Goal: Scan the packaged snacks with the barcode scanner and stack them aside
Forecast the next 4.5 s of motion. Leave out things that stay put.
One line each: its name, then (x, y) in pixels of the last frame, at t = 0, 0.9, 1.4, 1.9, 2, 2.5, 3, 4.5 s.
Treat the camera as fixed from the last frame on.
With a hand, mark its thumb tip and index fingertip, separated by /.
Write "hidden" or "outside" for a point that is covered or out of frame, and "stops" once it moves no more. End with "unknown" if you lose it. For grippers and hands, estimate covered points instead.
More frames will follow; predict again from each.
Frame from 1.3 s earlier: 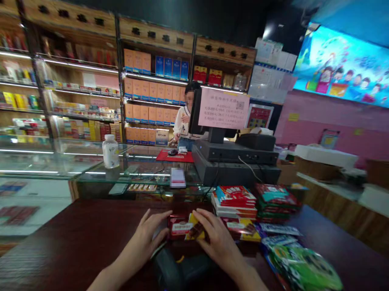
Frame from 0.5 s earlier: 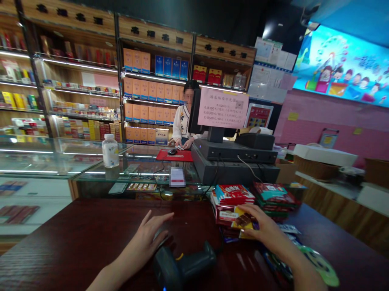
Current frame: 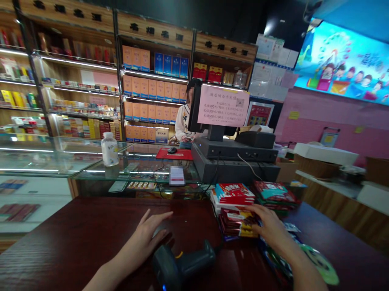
right hand: (258, 226)/(245, 209) (215, 225)/(204, 224) (215, 225)/(204, 225) (216, 225)/(205, 225) (216, 225)/(205, 225) (216, 225)/(205, 225) (216, 225)/(205, 225) (219, 222)/(208, 221)

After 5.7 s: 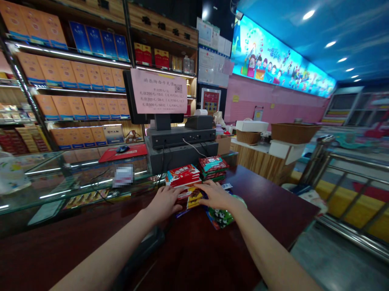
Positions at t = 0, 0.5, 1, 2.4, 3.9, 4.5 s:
red and yellow chocolate bar: (189, 195) (190, 195) (185, 194) (120, 209) (122, 210) (119, 216)
left hand: (181, 207)/(185, 190) (180, 210)/(182, 189) (168, 206)/(174, 184) (105, 227)/(93, 201) (105, 225)/(99, 201) (103, 234)/(100, 206)
right hand: (200, 202)/(194, 185) (200, 204)/(193, 186) (195, 202)/(189, 178) (148, 210)/(138, 190) (143, 201)/(145, 199) (141, 203)/(142, 199)

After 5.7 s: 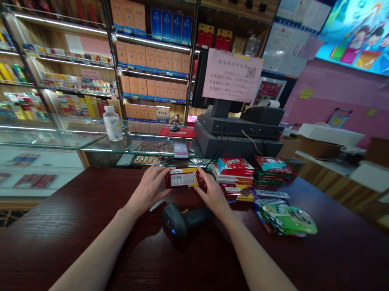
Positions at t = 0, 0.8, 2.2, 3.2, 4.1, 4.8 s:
red and yellow chocolate bar: (184, 178) (164, 171) (165, 170) (168, 170) (184, 184) (154, 179)
black handheld barcode scanner: (185, 220) (185, 220) (189, 193) (178, 221) (179, 217) (179, 217)
left hand: (170, 188)/(173, 169) (153, 181)/(153, 162) (154, 180)/(155, 162) (156, 181)/(157, 162) (165, 186)/(173, 170) (138, 179)/(142, 176)
right hand: (198, 187)/(197, 166) (198, 230)/(186, 197) (195, 207)/(192, 177) (190, 233)/(174, 199) (198, 184)/(195, 183) (171, 181)/(167, 178)

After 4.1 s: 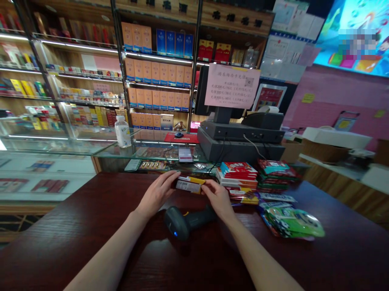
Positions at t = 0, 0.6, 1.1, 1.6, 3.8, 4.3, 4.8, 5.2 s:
red and yellow chocolate bar: (190, 185) (164, 180) (149, 194) (142, 197) (131, 197) stops
left hand: (172, 188)/(180, 173) (147, 182)/(151, 179) (130, 194)/(134, 191) (127, 196)/(128, 194) (217, 192)/(216, 183) (231, 202)/(227, 188) (231, 201)/(227, 189) (226, 199)/(225, 186)
right hand: (203, 186)/(200, 185) (178, 183)/(174, 181) (159, 193)/(160, 182) (154, 194)/(154, 184) (251, 194)/(242, 182) (254, 208)/(245, 183) (254, 204)/(245, 183) (253, 202)/(245, 178)

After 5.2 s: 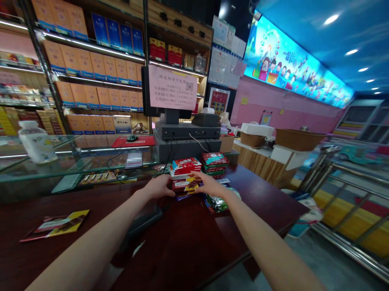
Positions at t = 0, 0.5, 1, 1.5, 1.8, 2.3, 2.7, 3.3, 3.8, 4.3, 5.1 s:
red and yellow chocolate bar: (187, 184) (156, 181) (132, 183) (131, 185) (129, 188) (131, 184) (132, 185) (130, 189) (127, 190) (113, 189) (107, 187)
black handheld barcode scanner: (141, 226) (141, 226) (141, 226) (141, 226) (141, 226) (141, 226) (141, 226) (141, 226) (141, 226) (141, 226) (138, 208)
left hand: (173, 195)/(174, 183) (138, 193)/(141, 175) (113, 196)/(114, 175) (113, 200)/(113, 179) (111, 202)/(111, 180) (110, 197)/(111, 185) (111, 196)/(112, 192) (115, 205)/(113, 179) (110, 203)/(112, 180) (96, 203)/(99, 182) (91, 202)/(91, 180)
right hand: (196, 192)/(189, 172) (167, 188)/(163, 167) (149, 190)/(142, 171) (151, 190)/(143, 173) (147, 194)/(145, 174) (146, 184)/(147, 181) (146, 183)/(148, 185) (146, 185)/(146, 186) (144, 189)/(143, 187) (137, 218)/(132, 196) (138, 218)/(128, 203)

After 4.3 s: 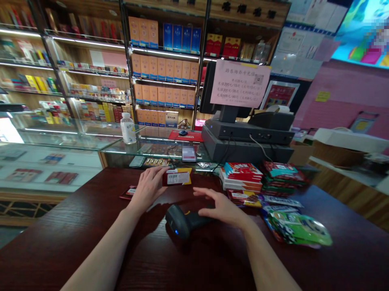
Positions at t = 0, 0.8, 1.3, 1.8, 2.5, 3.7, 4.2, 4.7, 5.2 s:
red and yellow chocolate bar: (177, 177) (173, 173) (174, 174) (174, 174) (180, 176) (192, 183) (183, 181) (166, 176) (141, 185)
black handheld barcode scanner: (188, 221) (191, 200) (193, 201) (188, 216) (187, 220) stops
left hand: (165, 185)/(169, 168) (161, 183)/(164, 165) (162, 182)/(164, 166) (163, 182)/(164, 165) (167, 184)/(169, 167) (175, 188)/(183, 172) (169, 178)/(168, 168) (152, 176)/(150, 166) (126, 183)/(125, 175)
right hand: (200, 212)/(194, 188) (200, 212)/(191, 194) (201, 213)/(194, 196) (199, 231)/(188, 203) (197, 217)/(191, 200) (207, 180)/(205, 182) (193, 191)/(199, 177) (176, 190)/(178, 168) (150, 198)/(153, 172)

